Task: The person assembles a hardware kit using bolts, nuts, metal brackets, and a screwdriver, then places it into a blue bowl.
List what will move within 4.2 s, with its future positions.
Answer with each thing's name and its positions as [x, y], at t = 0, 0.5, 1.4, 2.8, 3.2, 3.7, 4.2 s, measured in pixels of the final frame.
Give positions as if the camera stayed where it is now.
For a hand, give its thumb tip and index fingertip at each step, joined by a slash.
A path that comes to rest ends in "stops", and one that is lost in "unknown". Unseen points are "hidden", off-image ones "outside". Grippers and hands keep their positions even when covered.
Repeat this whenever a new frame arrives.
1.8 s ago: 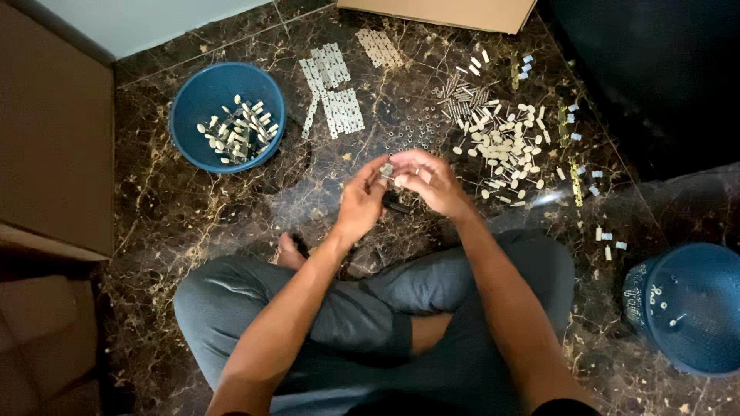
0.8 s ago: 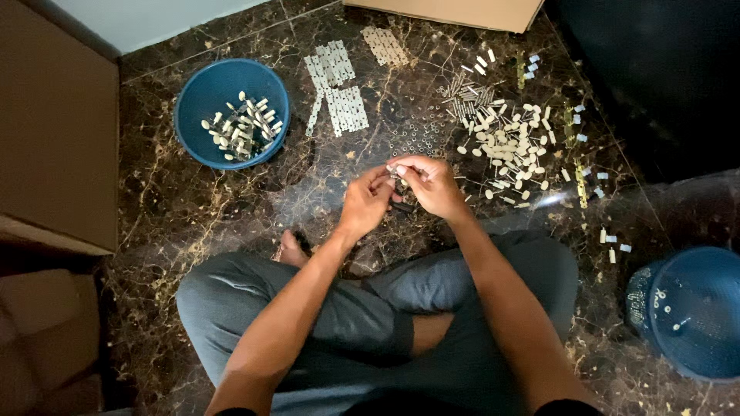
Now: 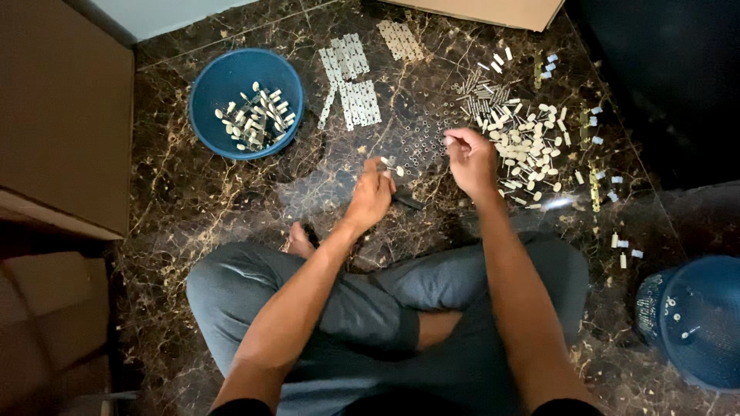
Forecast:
metal bracket strip: [383, 170] [385, 168] [385, 159] [392, 165] [396, 182] [394, 186] [387, 178]
small metal nut: hidden hidden [409, 161] [399, 162] [399, 173] [398, 172] [388, 168]
left hand: [386, 176]/[386, 164] [381, 172]/[382, 162] [385, 168]/[381, 149] [391, 173]/[390, 155] [392, 181]/[399, 182] [397, 184]/[406, 193] [388, 178]/[398, 191]
right hand: [451, 142]/[445, 136] [415, 181]/[410, 180] [409, 166]/[407, 159] [403, 164]/[401, 160] [406, 179]/[402, 174] [401, 174]/[398, 170] [429, 155]/[424, 152]

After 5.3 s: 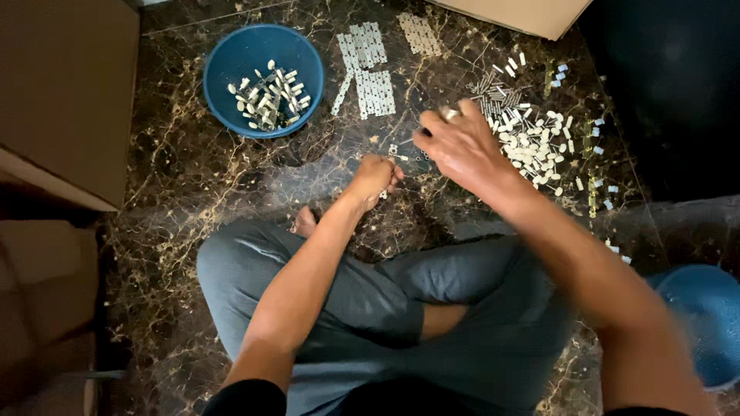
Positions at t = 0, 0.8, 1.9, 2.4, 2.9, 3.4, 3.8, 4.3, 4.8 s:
black-handled screwdriver: [437, 127] [407, 127] [392, 126] [389, 128] [376, 130] [391, 133] [391, 124] [393, 123] [389, 116]
right hand: [435, 140]/[425, 144] [415, 147]/[411, 143] [403, 140]/[416, 151] [393, 141]/[403, 149] [399, 139]/[414, 147] [401, 147]/[419, 152] [394, 137]/[410, 150] [393, 132]/[408, 145] [385, 131]/[390, 132]

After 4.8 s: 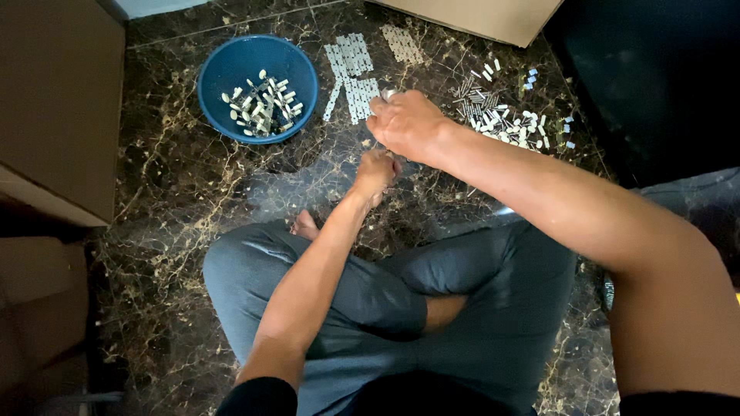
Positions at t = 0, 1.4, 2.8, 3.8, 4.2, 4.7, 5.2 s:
black-handled screwdriver: [384, 114] [394, 111] [393, 114] [392, 125] [393, 129] [431, 121] [424, 204]
left hand: [390, 157]/[401, 169] [388, 158]/[399, 170] [385, 153]/[398, 168] [386, 154]/[398, 166] [381, 156]/[388, 155] [380, 153]/[376, 146] [387, 145]/[388, 139]
right hand: [381, 128]/[385, 129] [390, 125]/[394, 132] [390, 125]/[394, 131] [391, 132]/[402, 143] [398, 133]/[410, 146] [442, 131]/[413, 130] [430, 203]/[417, 198]

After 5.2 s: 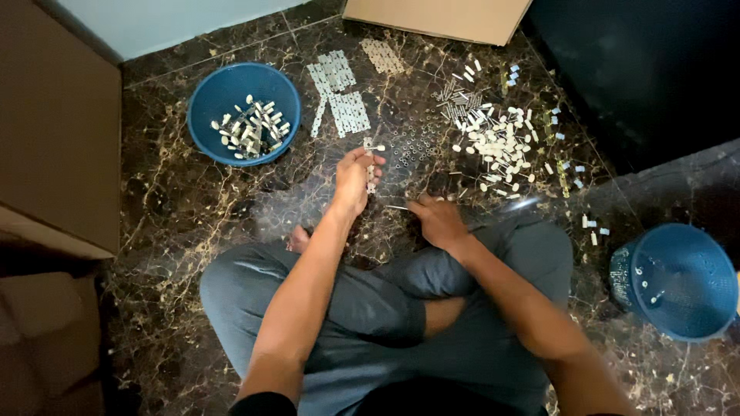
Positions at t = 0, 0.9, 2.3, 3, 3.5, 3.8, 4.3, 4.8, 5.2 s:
metal bracket strip: [370, 165] [376, 146] [381, 154] [383, 162] [384, 160] [386, 164] [383, 153] [390, 155] [390, 153]
bolt with cream head: [379, 148] [387, 145] [392, 152] [392, 149] [392, 147] [394, 150] [391, 148] [400, 140] [402, 144]
bolt with cream head: hidden hidden hidden hidden [482, 141] [498, 142] [424, 147] [409, 151] [405, 154]
small metal nut: [368, 147] [376, 140] [381, 148] [382, 149] [381, 147] [383, 149] [381, 144] hidden hidden
left hand: [369, 156]/[371, 151] [379, 149]/[380, 131] [384, 157]/[382, 143] [386, 159]/[379, 140] [387, 156]/[381, 140] [388, 157]/[390, 151] [381, 152]/[389, 150] [395, 163]/[398, 146] [389, 160]/[398, 149]
right hand: [420, 209]/[407, 205] [415, 214]/[409, 197] [514, 130]/[508, 121] [481, 135]/[484, 134] [485, 145]/[483, 140] [497, 147]/[493, 142] [426, 153]/[423, 143] [414, 156]/[412, 148] [406, 158]/[406, 147]

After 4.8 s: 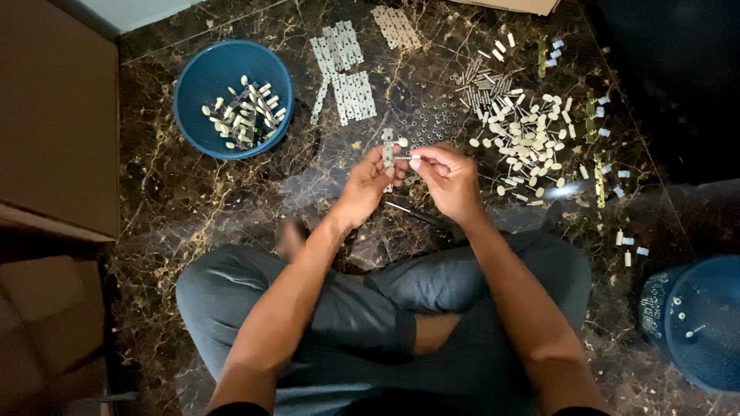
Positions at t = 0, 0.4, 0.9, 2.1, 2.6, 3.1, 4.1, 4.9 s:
metal bracket strip: [388, 159] [390, 156] [390, 152] [386, 156] [386, 159] [378, 157] [378, 159] [371, 151]
bolt with cream head: [401, 142] [404, 146] [404, 142] [402, 151] [402, 158] [393, 152] [391, 154] [384, 143]
bolt with cream head: [409, 157] [403, 162] [402, 160] [395, 167] [389, 171] [386, 172] [386, 173] [383, 163]
left hand: [394, 169]/[399, 149] [388, 164]/[400, 152] [388, 170]/[401, 153] [376, 159]/[392, 152] [373, 165]/[384, 151] [369, 167]/[387, 158] [368, 169]/[383, 165] [366, 160]/[379, 157]
right hand: [415, 164]/[413, 155] [405, 166]/[405, 153] [400, 163]/[401, 153] [393, 169]/[394, 163] [393, 174]/[392, 172] [388, 177]/[384, 168] [387, 177]/[395, 177] [511, 171]/[510, 176]

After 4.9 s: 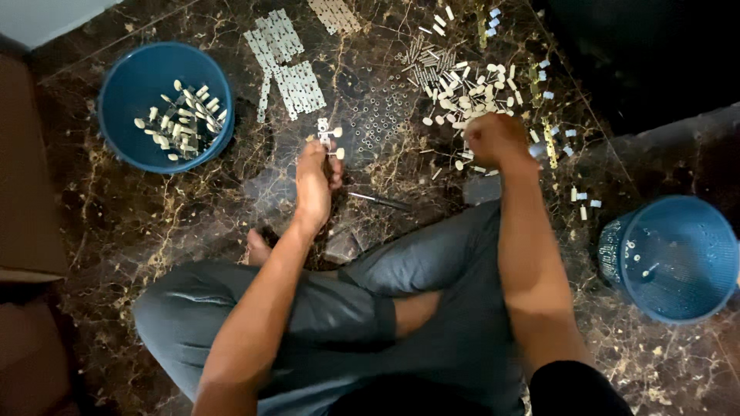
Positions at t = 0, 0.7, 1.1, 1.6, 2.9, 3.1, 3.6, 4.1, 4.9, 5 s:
metal bracket strip: [324, 142] [333, 142] [342, 141] [354, 152] [357, 158] [361, 160] [348, 156] stops
bolt with cream head: [335, 132] [341, 123] [354, 126] [367, 136] [371, 141] [372, 141] [355, 136] stops
bolt with cream head: [338, 153] [346, 146] [357, 148] [367, 157] [370, 162] [374, 162] [360, 156] stops
left hand: [320, 152]/[333, 147] [334, 153]/[338, 137] [344, 152]/[349, 143] [357, 164]/[353, 141] [359, 167]/[361, 154] [365, 170]/[366, 159] [356, 167]/[353, 156] stops
right hand: [467, 143]/[467, 148] [464, 152]/[459, 151] [418, 133]/[414, 128] [366, 156]/[360, 150] [361, 158]/[358, 150] [366, 162]/[361, 156] [425, 117]/[420, 114] [393, 140]/[384, 137] [381, 138]/[384, 134] [374, 143]/[373, 140]

